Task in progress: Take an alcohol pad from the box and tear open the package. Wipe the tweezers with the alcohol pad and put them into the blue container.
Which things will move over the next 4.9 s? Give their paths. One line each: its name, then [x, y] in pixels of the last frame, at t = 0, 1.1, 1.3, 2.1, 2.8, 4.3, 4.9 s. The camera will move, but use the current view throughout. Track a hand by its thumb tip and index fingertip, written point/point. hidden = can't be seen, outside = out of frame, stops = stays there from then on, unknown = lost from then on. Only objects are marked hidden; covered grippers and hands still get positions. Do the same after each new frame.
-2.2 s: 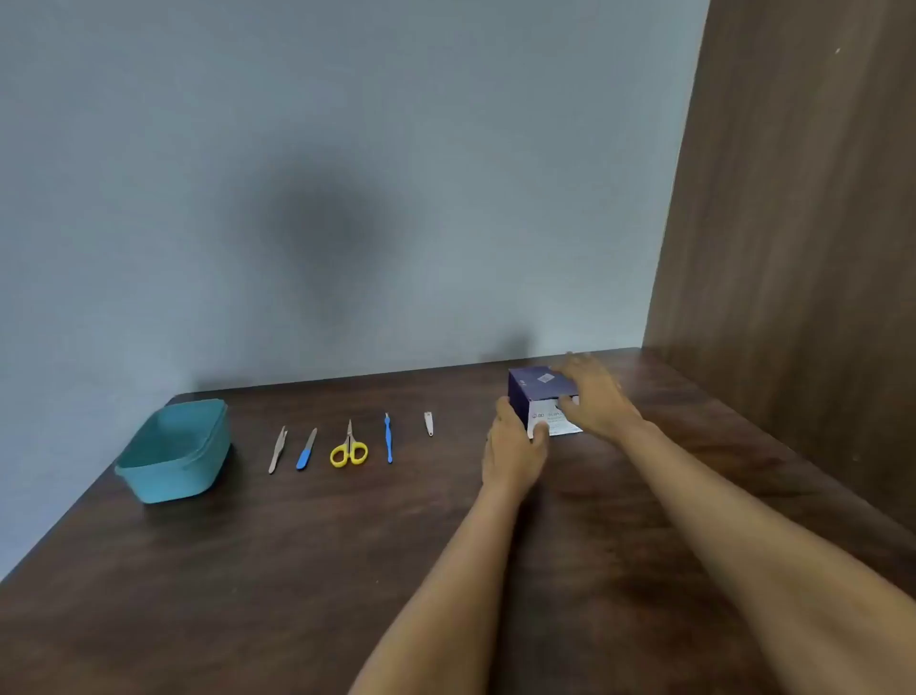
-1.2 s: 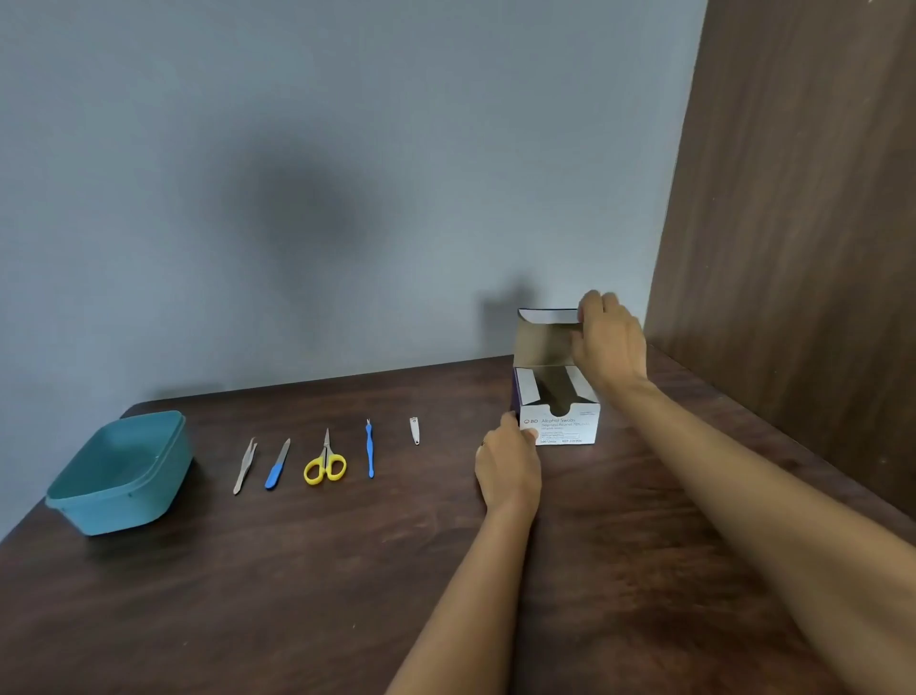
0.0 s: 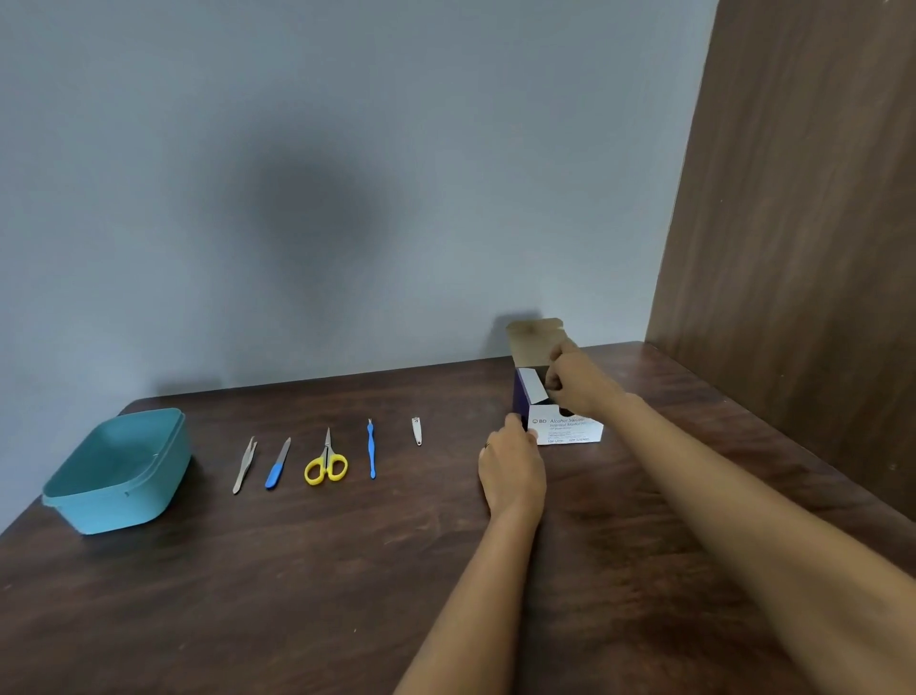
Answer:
printed alcohol pad wrapper: hidden [470, 477] [446, 468] [446, 464] [462, 475] [456, 507] [456, 507]
silver nail clipper: [417, 430] [417, 430] [417, 430] [417, 430] [417, 430] hidden [435, 408]
left hand: [526, 427]/[521, 424] [470, 476]/[478, 471] [446, 470]/[452, 469] [439, 463]/[443, 461] [459, 472]/[465, 470] [423, 425]/[400, 424] [423, 420]/[425, 423]
right hand: [561, 391]/[566, 403] [477, 433]/[470, 436] [487, 460]/[478, 454] [469, 465]/[460, 464] [474, 481]/[482, 474] [495, 458]/[496, 451] [494, 457]/[495, 450]

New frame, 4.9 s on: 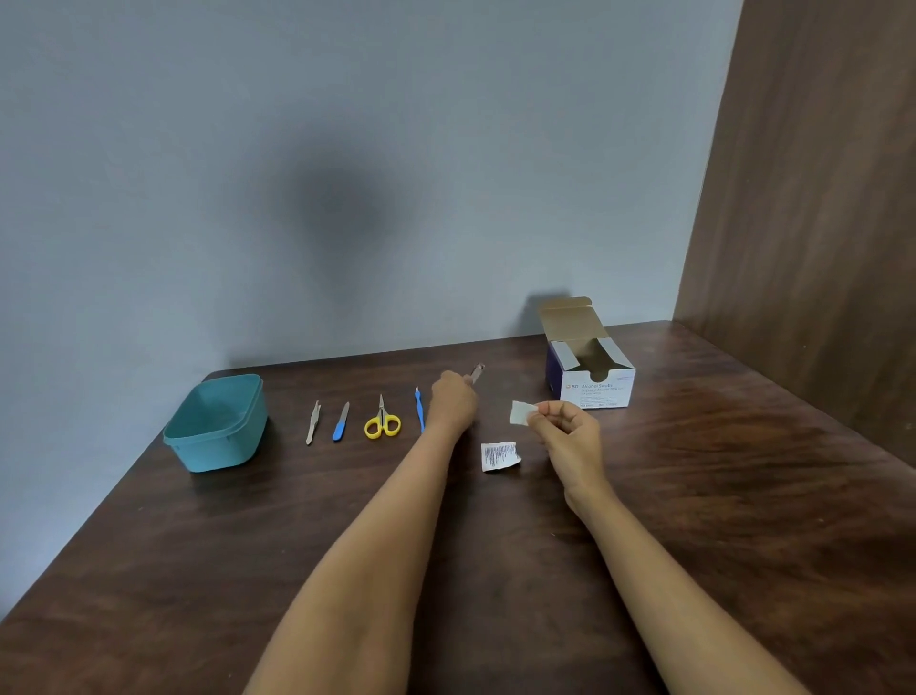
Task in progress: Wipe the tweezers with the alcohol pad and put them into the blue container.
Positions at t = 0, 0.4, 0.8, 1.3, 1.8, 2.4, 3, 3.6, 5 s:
white alcohol pad: [522, 414] [534, 408] [501, 426] [473, 438] [462, 448] [485, 434] [486, 433] [474, 444] [465, 445]
silver nail clipper: [475, 375] [481, 379] [466, 426] [445, 444] [438, 442] [460, 449] [476, 458] [470, 461] [465, 463]
left hand: [465, 386]/[466, 389] [488, 396]/[486, 393] [478, 436]/[477, 429] [462, 451]/[456, 447] [451, 448]/[451, 446] [473, 458]/[467, 459] [482, 473]/[476, 476] [482, 480]/[476, 485] [479, 480]/[471, 486]
right hand: [531, 413]/[532, 408] [541, 409]/[541, 400] [509, 425]/[507, 421] [480, 439]/[479, 432] [471, 455]/[458, 447] [483, 435]/[471, 446] [489, 438]/[489, 432] [475, 454]/[473, 443] [471, 454]/[466, 454]

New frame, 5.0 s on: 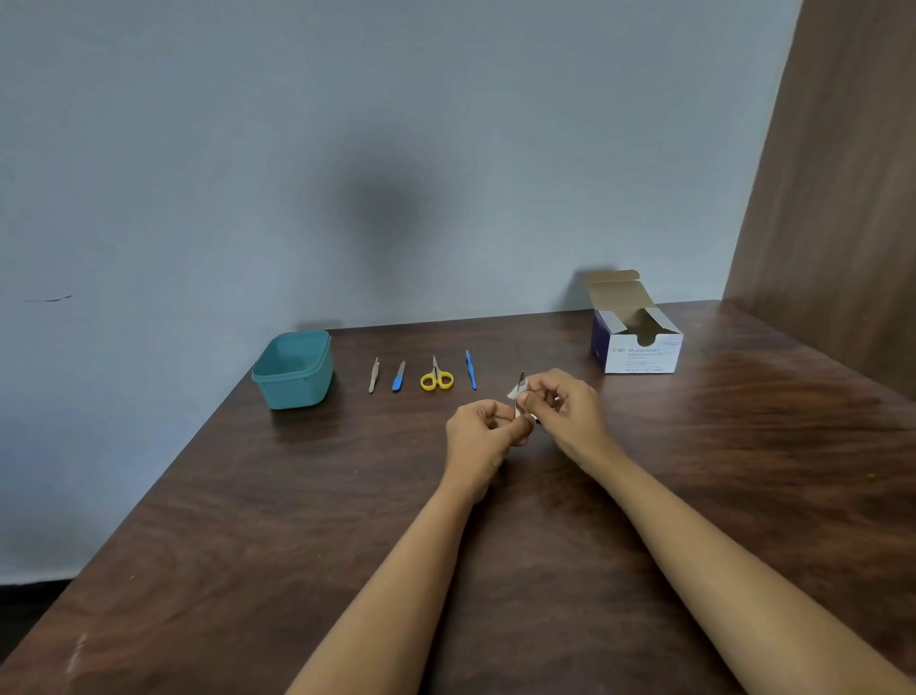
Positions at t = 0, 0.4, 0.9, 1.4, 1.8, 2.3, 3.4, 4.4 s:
left hand: [530, 421]/[522, 427] [530, 427]/[523, 428] [526, 421]/[523, 422] [525, 414]/[522, 417] [523, 405]/[539, 431] [517, 404]/[531, 434] [521, 404]/[535, 436] [525, 408]/[535, 438]
right hand: [523, 399]/[518, 399] [512, 397]/[515, 390] [514, 395]/[505, 390] [515, 390]/[514, 382] [527, 378]/[520, 387] [516, 390]/[518, 387] stops

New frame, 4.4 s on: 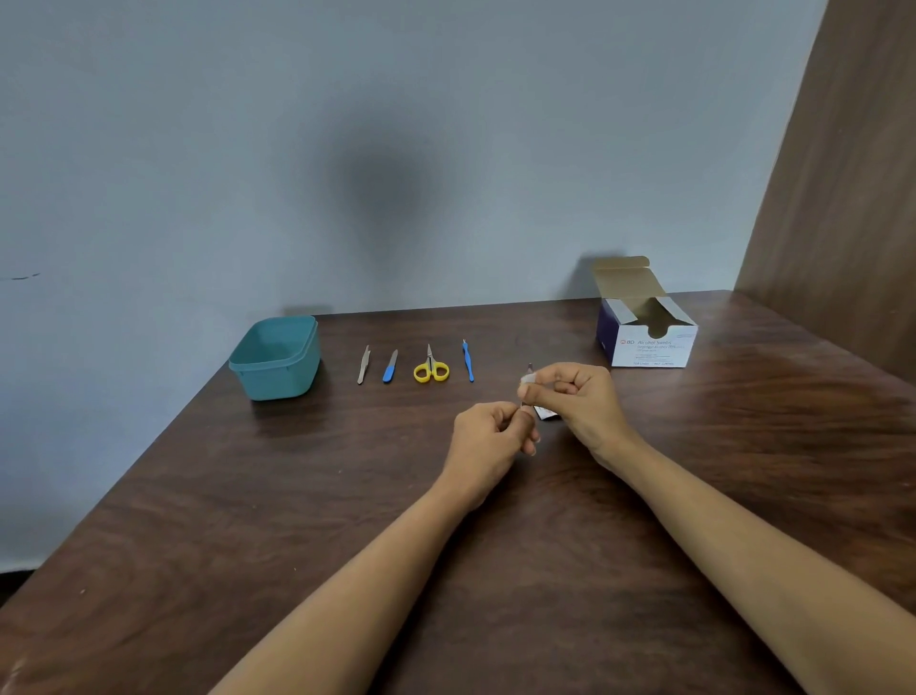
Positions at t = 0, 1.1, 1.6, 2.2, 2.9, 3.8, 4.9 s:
white alcohol pad: [528, 381] [533, 372] [541, 365] [547, 359] [532, 367] [519, 377] [520, 388]
right hand: [517, 390]/[524, 384] [528, 379]/[520, 374] [535, 366]/[531, 371] [540, 361]/[544, 375] [530, 377]/[525, 372] [523, 390]/[522, 381] [525, 396]/[523, 383]

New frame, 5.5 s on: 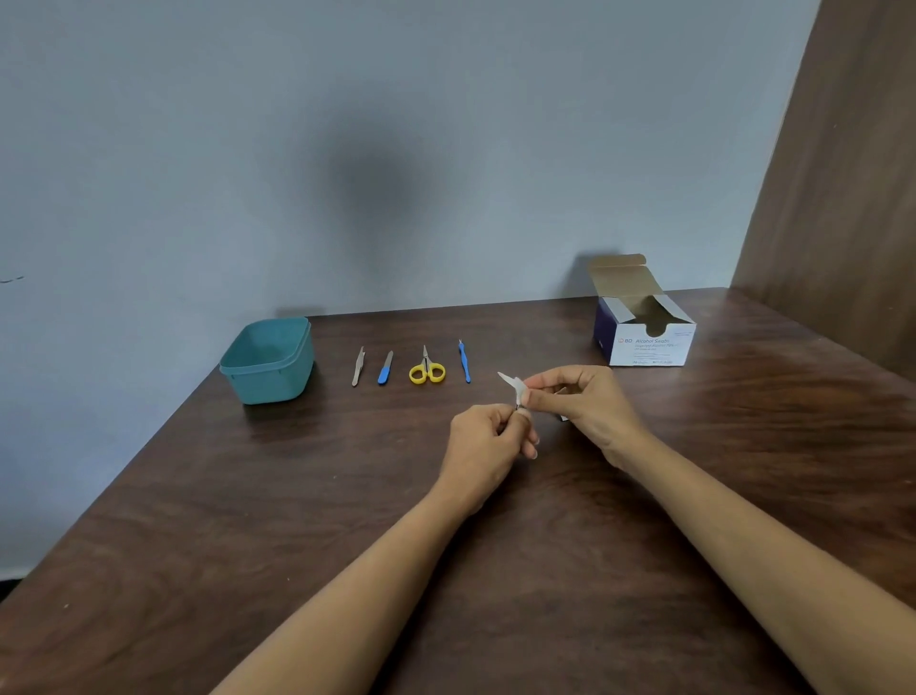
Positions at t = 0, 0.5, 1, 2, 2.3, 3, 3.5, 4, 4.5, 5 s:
white alcohol pad: [521, 390] [523, 387] [530, 372] [536, 367] [556, 345] [527, 372] [527, 385] [531, 389] [532, 385] [538, 368]
silver nail clipper: [520, 404] [520, 403] [523, 397] [521, 392] [506, 383] [521, 389] [527, 399] [531, 402] [532, 398] [522, 388]
left hand: [521, 406]/[538, 438] [522, 405]/[538, 438] [521, 404]/[541, 434] [519, 399]/[538, 430] [506, 391]/[525, 419] [517, 395]/[534, 420] [523, 402]/[538, 431] [522, 404]/[536, 434] [526, 400]/[537, 429] [521, 391]/[536, 430]
right hand: [521, 398]/[522, 386] [523, 398]/[520, 386] [527, 378]/[516, 383] [529, 368]/[520, 371] [546, 353]/[545, 359] [535, 374]/[524, 371] [531, 384]/[523, 383] [533, 388]/[523, 391] [532, 375]/[528, 387] [539, 366]/[536, 369]

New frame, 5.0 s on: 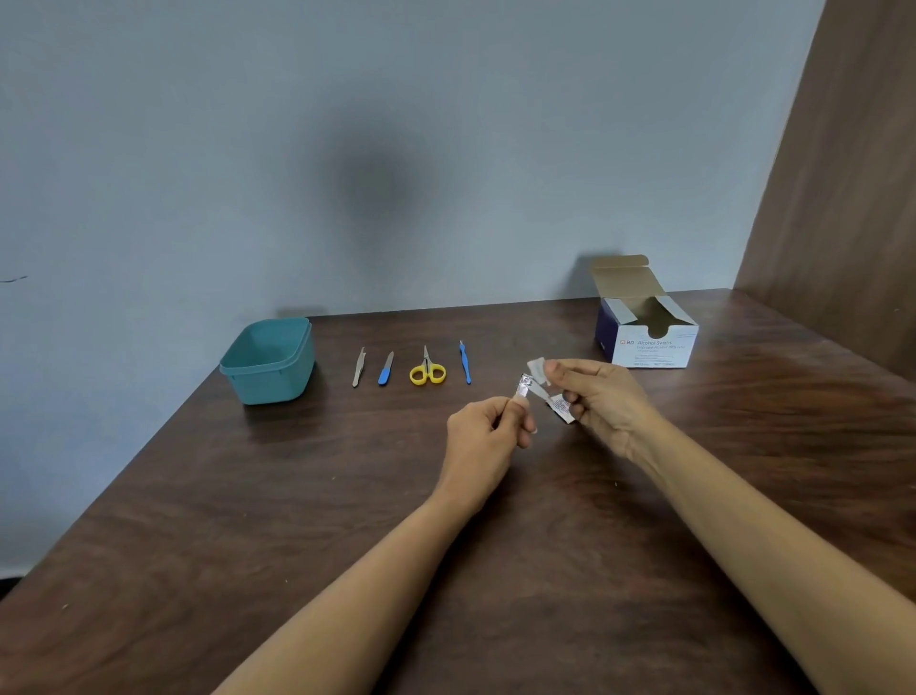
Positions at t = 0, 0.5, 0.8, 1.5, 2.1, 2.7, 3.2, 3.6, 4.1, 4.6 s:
white alcohol pad: [538, 370] [520, 382] [515, 383] [514, 377] [512, 384] [520, 382] stops
right hand: [540, 367]/[537, 371] [524, 392]/[517, 386] [524, 392]/[507, 391] [518, 380]/[502, 389] [511, 387]/[509, 388] [515, 383]/[510, 404] [512, 387]/[506, 389] [517, 379]/[513, 387] stops

